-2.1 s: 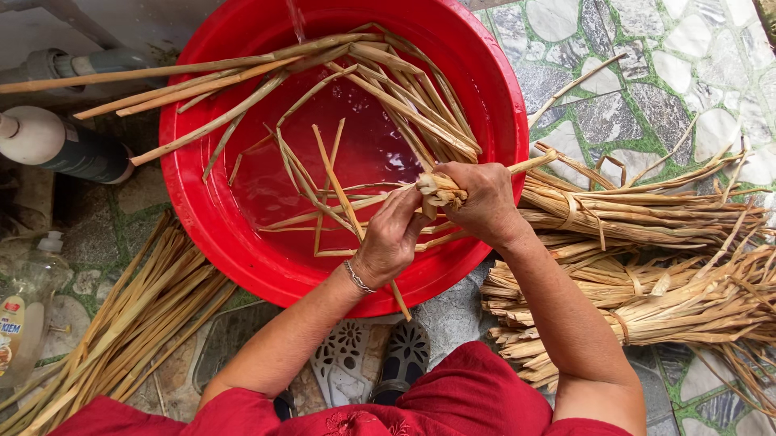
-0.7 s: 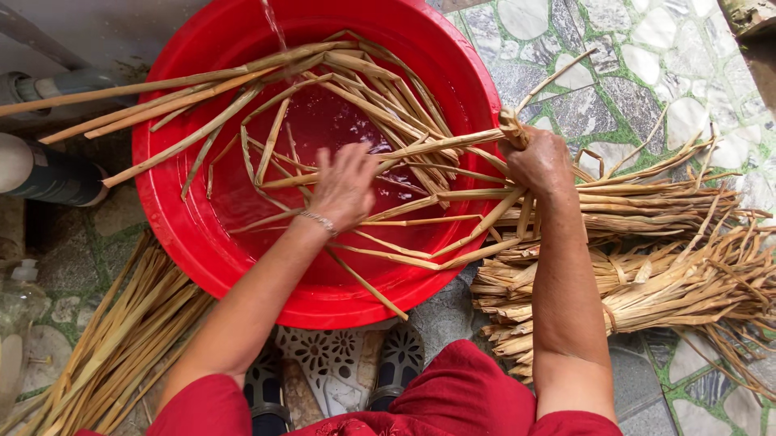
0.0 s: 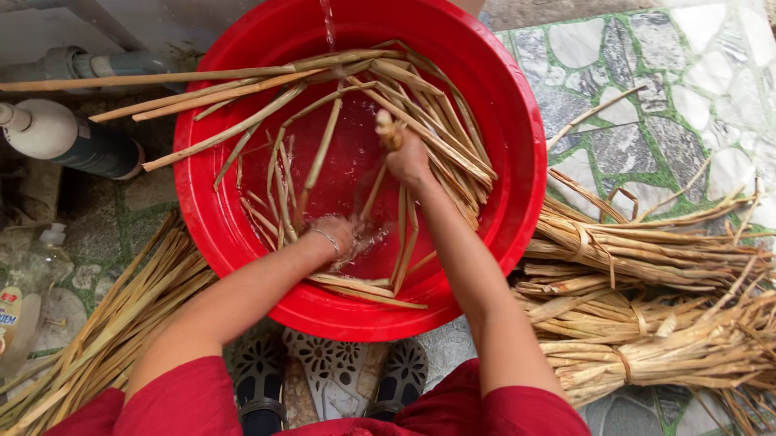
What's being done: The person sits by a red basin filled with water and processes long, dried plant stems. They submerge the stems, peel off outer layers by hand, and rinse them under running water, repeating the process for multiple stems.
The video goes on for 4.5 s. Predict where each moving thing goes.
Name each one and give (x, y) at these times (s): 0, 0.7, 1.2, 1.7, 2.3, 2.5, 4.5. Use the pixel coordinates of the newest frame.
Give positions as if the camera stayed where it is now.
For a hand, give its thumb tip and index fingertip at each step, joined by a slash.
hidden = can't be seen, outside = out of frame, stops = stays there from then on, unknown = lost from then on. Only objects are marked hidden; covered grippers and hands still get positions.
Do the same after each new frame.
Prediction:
bundle of dried stems: (386, 182) (392, 164) (448, 147) (338, 53) (92, 366) (93, 344) (112, 306)
thin dried stem: hidden hidden (319, 181) (319, 181) (319, 181) (319, 181) (355, 207)
left hand: (350, 241)/(350, 224) (396, 184)/(378, 131) (395, 210)/(396, 204) unknown
right hand: (394, 151)/(386, 133) (381, 112)/(394, 86) outside outside (136, 248)/(136, 202) (188, 188)/(196, 165) unknown

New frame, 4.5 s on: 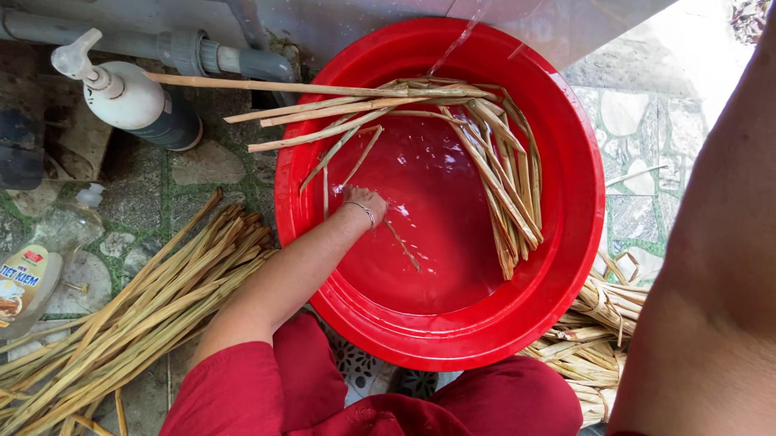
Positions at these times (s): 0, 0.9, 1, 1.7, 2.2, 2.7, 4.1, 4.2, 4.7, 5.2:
thin dried stem: (394, 236) (412, 257) (409, 221) (424, 195) (472, 179) (506, 254) (431, 263) (434, 268) (464, 264) (434, 224)
long bent dried stem: (358, 131) (358, 131) (358, 131) (358, 131) (358, 131) (358, 131) (398, 188) (403, 196) (413, 200) (474, 254)
left hand: (371, 216)/(374, 213) (407, 248)/(406, 246) (393, 209)/(391, 204) (414, 202)/(412, 208) (459, 187)/(453, 195) (477, 262)/(468, 269) (443, 216)/(435, 228) (451, 222)/(446, 231) (471, 197)/(463, 203) (544, 248)/(532, 248)

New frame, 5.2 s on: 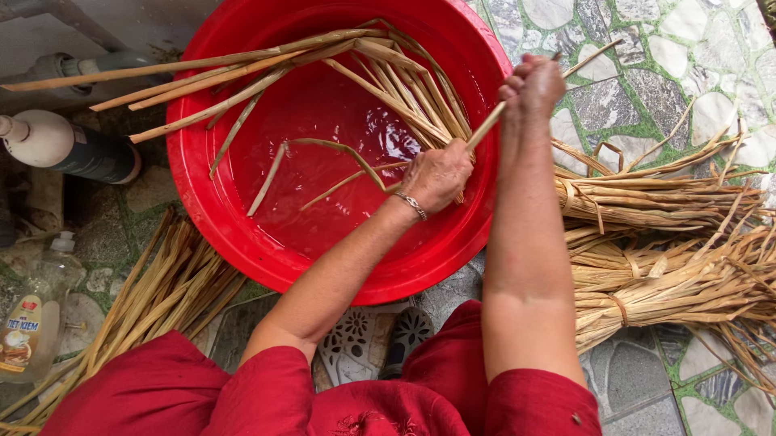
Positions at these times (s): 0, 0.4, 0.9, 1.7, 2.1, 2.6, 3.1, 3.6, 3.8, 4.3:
thin dried stem: (370, 171) (409, 156) (422, 160) (396, 183) (390, 202) (384, 206) (379, 208) (385, 202) (378, 199) (375, 197)
long bent dried stem: (370, 172) (394, 201) (442, 219) (382, 157) (355, 160) (354, 149) (356, 149) (374, 162) (373, 160) (371, 167)
left hand: (465, 153)/(457, 159) (458, 200)/(451, 205) (428, 227)/(421, 227) (372, 168)/(372, 167) (337, 176)/(334, 141) (339, 156)/(332, 156) (343, 158)/(337, 148) (370, 174)/(370, 175) (372, 175)/(371, 156) (366, 173)/(373, 155)
right hand: (531, 64)/(525, 55) (593, 85)/(591, 74) (605, 101)/(603, 89) (403, 115)/(389, 106) (394, 157)/(392, 155) (395, 141)/(396, 148) (388, 154)/(388, 156) (383, 158)/(383, 159) (385, 156)/(382, 157) (379, 161)/(383, 163)

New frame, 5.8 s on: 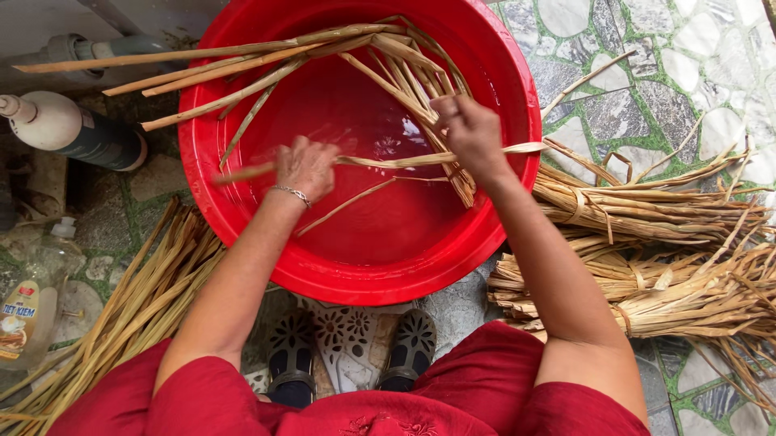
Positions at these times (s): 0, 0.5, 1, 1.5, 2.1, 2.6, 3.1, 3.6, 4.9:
thin dried stem: (382, 185) (407, 222) (380, 239) (356, 259) (390, 246) (392, 235) (355, 235) (487, 152) (415, 219)
long bent dried stem: (388, 162) (348, 157) (338, 174) (341, 220) (358, 222) (357, 191) (380, 193) (405, 206) (409, 211)
long thick dried stem: (403, 99) (403, 99) (403, 99) (374, 101) (397, 125) (402, 122) (440, 143) (527, 174) (409, 173)
left hand: (329, 164)/(333, 163) (420, 178)/(418, 177) (383, 185)/(400, 184) (384, 154)/(387, 155) (412, 161)/(418, 154) (443, 111)/(446, 127) (504, 145)/(494, 150) (493, 189)/(484, 192) (361, 176)/(356, 140)
right hand: (442, 103)/(435, 106) (442, 159)/(434, 178) (425, 158)/(416, 163) (414, 201)/(416, 196) (435, 104)/(424, 113) (455, 84)/(438, 93) (557, 63)/(563, 66) (599, 92)/(607, 95) (412, 159)/(411, 156)

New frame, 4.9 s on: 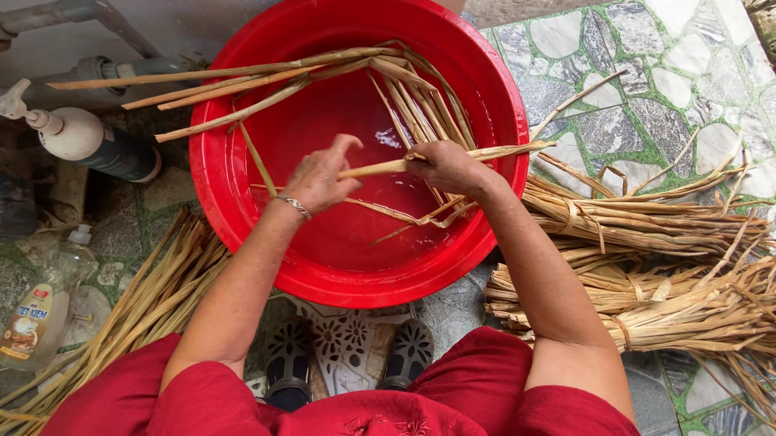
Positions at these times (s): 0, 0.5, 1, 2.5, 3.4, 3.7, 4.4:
thin dried stem: (412, 226) (407, 237) (400, 237) (394, 249) (389, 257) (388, 250) (398, 248)
long bent dried stem: (406, 218) (395, 227) (394, 226) (394, 239) (383, 248) (376, 237) (381, 246)
long thick dried stem: (382, 167) (380, 153) (378, 151) (399, 176) (387, 184) (376, 178) (342, 196)
slender pale dried stem: (394, 121) (394, 121) (394, 121) (394, 121) (394, 121) (394, 121) (377, 130)
left hand: (360, 185)/(355, 151) (351, 151)/(351, 147) (355, 155)/(351, 141) (389, 189)/(392, 168) (374, 178)/(378, 175) (337, 172)/(340, 173) (386, 178)/(389, 177)
right hand: (409, 169)/(408, 166) (411, 151)/(420, 165) (405, 161)/(407, 157) (398, 183)/(399, 172) (390, 189)/(391, 186) (419, 135)/(413, 133) (445, 119)/(437, 132)

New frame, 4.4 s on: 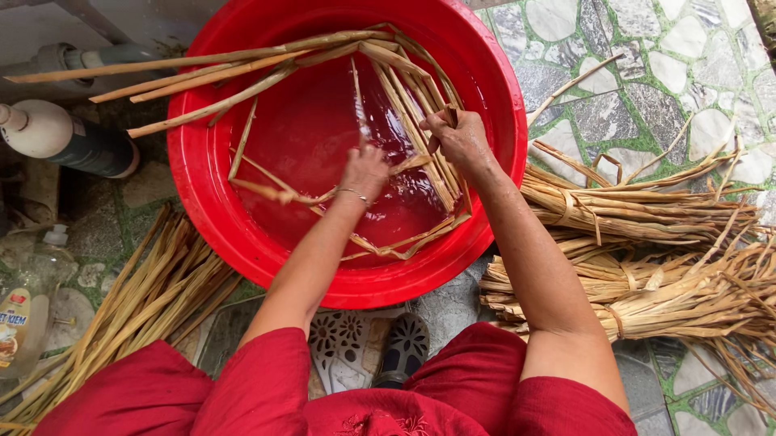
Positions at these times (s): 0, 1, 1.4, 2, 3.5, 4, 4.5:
long bent dried stem: (370, 246) (362, 266) (329, 225) (418, 216) (419, 176) (415, 225) (387, 268)
long thick dried stem: (327, 196) (300, 220) (341, 215) (455, 189) (444, 168) (426, 225) (399, 256)
slender pale dried stem: (363, 127) (394, 160) (453, 138) (473, 179) (457, 151) (409, 208) (410, 227)
left hand: (373, 174)/(376, 173) (398, 163)/(401, 173) (451, 143)/(443, 150) (506, 199)/(499, 204) (356, 186)/(356, 187) (367, 158)/(384, 153) (380, 200)/(375, 202)
right hand: (432, 114)/(425, 127) (404, 118)/(388, 132) (494, 58)/(482, 78) (632, 102)/(626, 111) (674, 64)/(662, 76) (559, 100)/(538, 167) (412, 175)/(416, 174)

